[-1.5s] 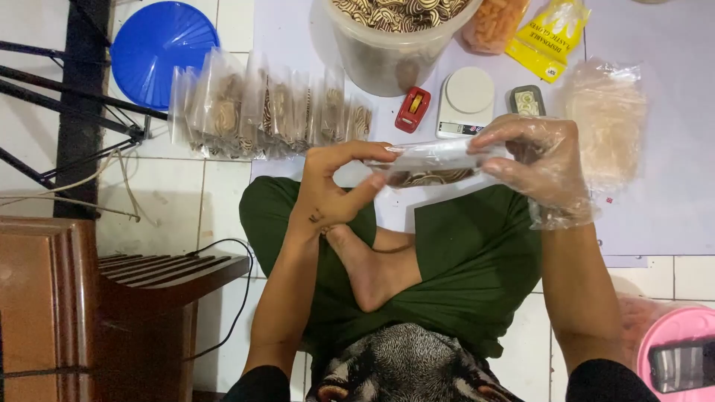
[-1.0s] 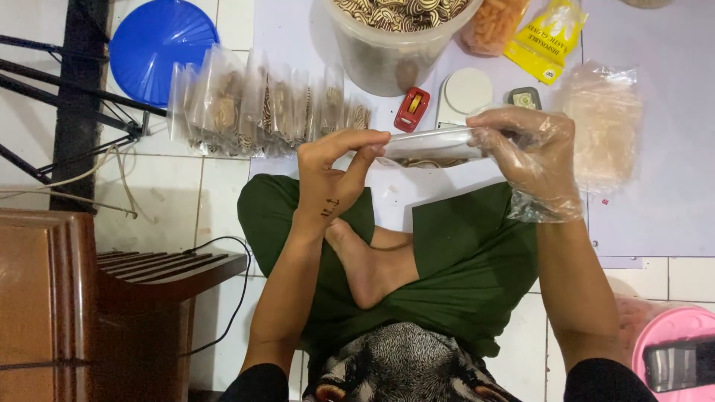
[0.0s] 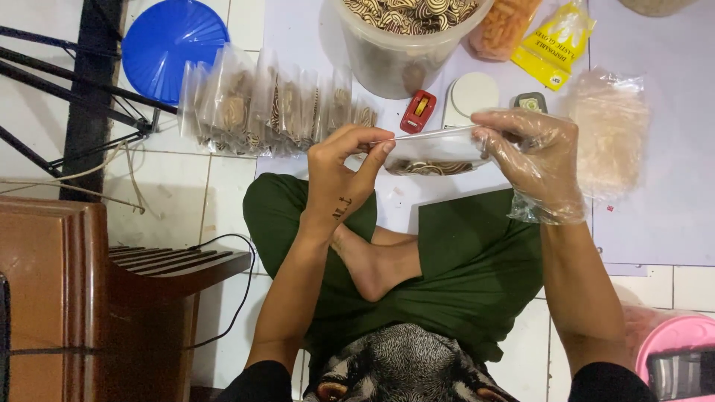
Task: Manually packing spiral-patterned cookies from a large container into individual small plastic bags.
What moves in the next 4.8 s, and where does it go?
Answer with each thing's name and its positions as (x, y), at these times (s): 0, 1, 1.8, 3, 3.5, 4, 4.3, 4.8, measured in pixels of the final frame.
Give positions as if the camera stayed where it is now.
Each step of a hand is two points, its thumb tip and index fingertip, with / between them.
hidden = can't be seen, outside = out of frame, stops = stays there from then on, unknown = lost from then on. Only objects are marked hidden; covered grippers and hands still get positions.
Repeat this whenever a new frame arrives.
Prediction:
small clear plastic bag of spiral cookies: (433, 155) (427, 157) (423, 158) (431, 154) (439, 150) (440, 148) (436, 141) (444, 147)
left hand: (388, 140)/(392, 132) (378, 128)/(392, 123) (392, 145)/(393, 130) (394, 137)/(395, 110) (393, 142)/(399, 129) (393, 148)/(399, 129) (387, 121)/(401, 115) (404, 132)/(414, 128)
right hand: (475, 135)/(475, 122) (481, 136)/(481, 127) (466, 160)/(469, 133) (478, 145)/(478, 130) (501, 142)/(488, 125) (477, 143)/(494, 107) (479, 133)/(479, 130) (454, 163)/(452, 114)

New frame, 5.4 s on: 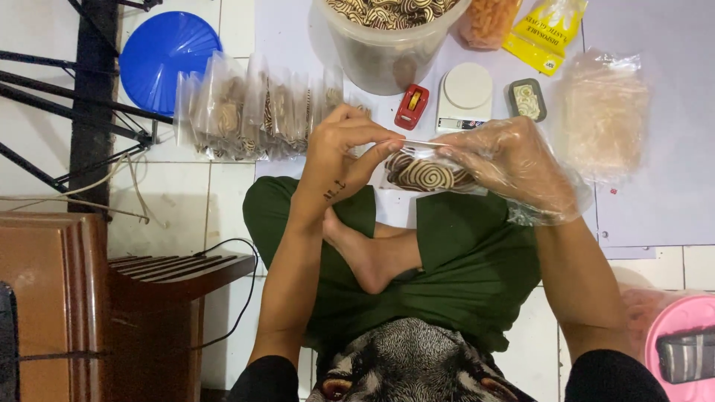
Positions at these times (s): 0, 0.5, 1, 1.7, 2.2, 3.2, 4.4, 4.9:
small clear plastic bag of spiral cookies: (425, 169) (502, 133) (508, 98) (463, 121) (462, 122) (459, 125) (450, 134) (449, 154)
left hand: (397, 141)/(402, 142) (323, 158)/(318, 131) (307, 217)/(273, 201) (401, 117)/(395, 114) (411, 114)/(406, 121) (409, 124)/(411, 127) (428, 114)/(430, 114) (429, 136)/(432, 138)
right hand: (450, 156)/(440, 146) (527, 112)/(525, 101) (531, 82)/(532, 78) (481, 112)/(479, 118) (478, 118)/(476, 123) (476, 124)/(474, 126) (462, 130)/(457, 130) (465, 147)/(461, 140)

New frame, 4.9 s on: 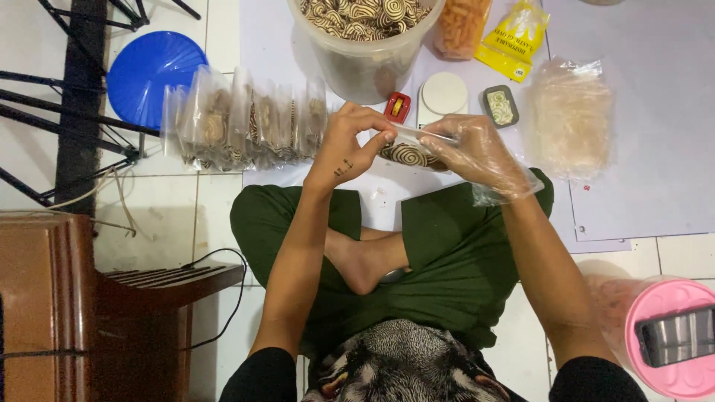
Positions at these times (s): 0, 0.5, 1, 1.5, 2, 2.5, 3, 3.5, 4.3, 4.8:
small clear plastic bag of spiral cookies: (411, 150) (415, 159) (424, 165) (426, 169) (426, 180) (413, 187) (411, 209) (389, 201) (285, 101) (289, 112)
left hand: (391, 133)/(394, 135) (400, 143)/(403, 137) (414, 145)/(418, 128) (417, 147)/(410, 137) (416, 152)/(411, 154) (406, 171)/(405, 165) (402, 193)/(403, 194) (367, 195)/(368, 194) (276, 99)/(276, 114) (286, 107)/(276, 113)
right hand: (426, 142)/(422, 136) (425, 145)/(422, 140) (430, 150)/(420, 144) (425, 158)/(415, 151) (426, 166)/(414, 157) (413, 186)/(415, 180) (412, 211)/(413, 197) (461, 197)/(460, 151) (542, 185)/(444, 136) (505, 177)/(439, 148)

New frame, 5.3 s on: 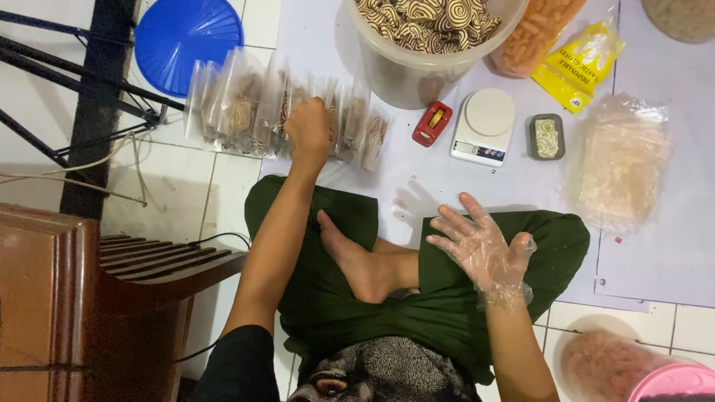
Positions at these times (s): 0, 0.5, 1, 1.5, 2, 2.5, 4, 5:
small clear plastic bag of spiral cookies: (325, 115) (361, 129) (363, 136) (373, 141) (367, 142) (378, 142) (376, 145) (391, 142)
left hand: (321, 112)/(321, 117) (340, 121)/(327, 106) (361, 106)/(357, 107) (352, 135)/(351, 135) (345, 136)/(345, 141) (237, 109)/(241, 100) (195, 112)/(186, 111) (299, 151)/(296, 150)
right hand: (532, 238)/(463, 194) (537, 239)/(466, 192) (440, 214)/(427, 187) (356, 165)/(380, 140) (368, 163)/(368, 143) (377, 155)/(379, 140) (370, 163)/(374, 146) (399, 150)/(396, 141)

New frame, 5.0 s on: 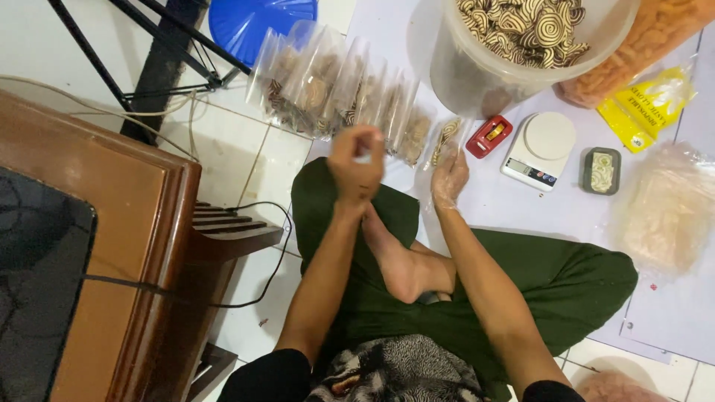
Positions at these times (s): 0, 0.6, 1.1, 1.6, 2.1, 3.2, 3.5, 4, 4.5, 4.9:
small clear plastic bag of spiral cookies: (447, 143) (425, 125) (319, 90) (224, 46) (252, 79) (241, 75) stops
left hand: (375, 133)/(374, 130) (441, 155)/(417, 131) (290, 105)/(301, 90) (206, 65)/(211, 53) (245, 79)/(246, 69) (219, 65)/(189, 39) (381, 154)/(387, 151) (539, 301)/(520, 305) (519, 327)/(490, 329) (545, 380)/(505, 364)
right hand: (453, 152)/(450, 143) (411, 172)/(421, 147) (417, 201)/(422, 179) (439, 213)/(443, 195) (431, 216)/(433, 198) (435, 218)/(438, 199) (519, 227)/(496, 171) (601, 250)/(568, 187) (658, 280)/(568, 205) (651, 304)/(587, 211)

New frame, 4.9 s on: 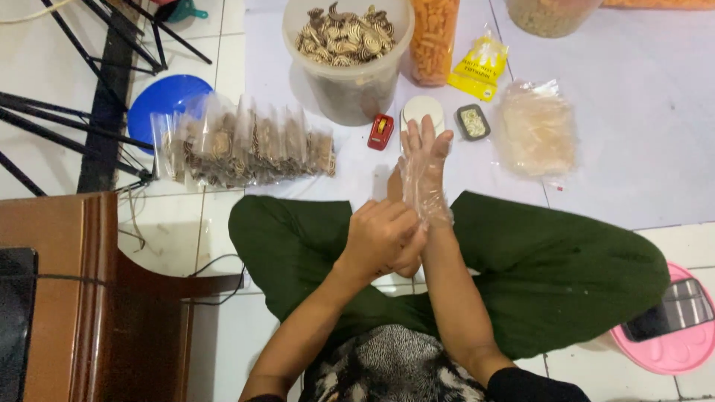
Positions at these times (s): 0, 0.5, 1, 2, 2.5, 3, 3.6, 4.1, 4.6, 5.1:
left hand: (428, 225)/(403, 231) (409, 144)/(416, 145) (420, 168)/(388, 120) (430, 156)/(436, 145) (445, 144)/(455, 117) (437, 153)/(437, 151) (427, 156)/(436, 137) (428, 126)/(429, 128) (436, 112)/(426, 118) (445, 133)/(429, 112)
right hand: (459, 135)/(429, 116) (401, 136)/(462, 92) (377, 95)/(495, 56) (365, 85)/(415, 23) (371, 114)/(406, 52) (386, 142)/(400, 86) (392, 154)/(386, 128) (401, 148)/(391, 132) (399, 149)/(392, 132) (395, 137)/(387, 116)

